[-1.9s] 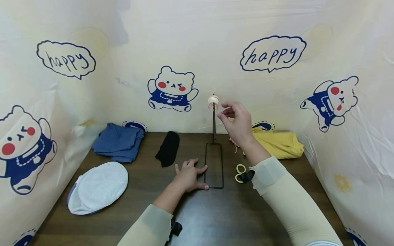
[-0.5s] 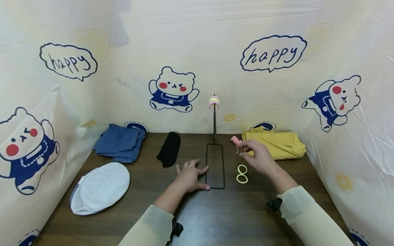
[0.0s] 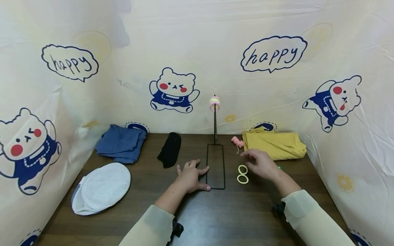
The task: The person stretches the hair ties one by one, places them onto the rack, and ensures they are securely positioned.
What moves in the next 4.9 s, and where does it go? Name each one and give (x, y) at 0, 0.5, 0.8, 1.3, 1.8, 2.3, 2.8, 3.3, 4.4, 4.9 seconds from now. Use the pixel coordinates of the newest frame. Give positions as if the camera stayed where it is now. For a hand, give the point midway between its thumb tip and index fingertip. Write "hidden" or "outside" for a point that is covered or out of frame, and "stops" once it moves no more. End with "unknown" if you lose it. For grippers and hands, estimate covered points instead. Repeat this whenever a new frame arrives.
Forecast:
yellow hair tie: (243, 169) (243, 169) (243, 169) (242, 169) (240, 165) (237, 159) (231, 155) (223, 151) (215, 125) (216, 114)
right hand: (238, 160) (238, 166) (237, 168) (237, 168) (236, 165) (234, 160) (230, 156) (223, 152) (213, 130) (213, 119)

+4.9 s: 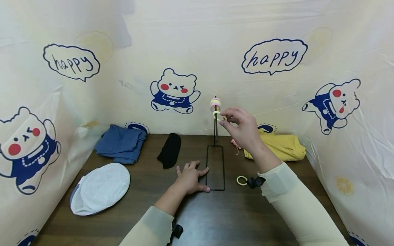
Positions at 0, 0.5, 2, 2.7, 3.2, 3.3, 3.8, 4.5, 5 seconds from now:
yellow hair tie: (242, 180) (242, 180) (242, 180) (242, 180) (242, 180) (242, 180) (242, 180) (241, 177) (237, 169)
right hand: (214, 120) (213, 113) (229, 153) (231, 170) (235, 177) (236, 178) (238, 180) (238, 178) (234, 171)

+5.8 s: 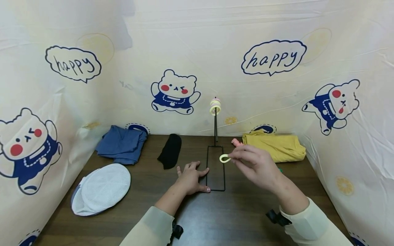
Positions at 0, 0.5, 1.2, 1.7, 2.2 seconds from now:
yellow hair tie: (225, 158) (218, 149) (217, 135) (216, 123) (216, 114)
right hand: (224, 161) (219, 152) (217, 139) (214, 127) (214, 117)

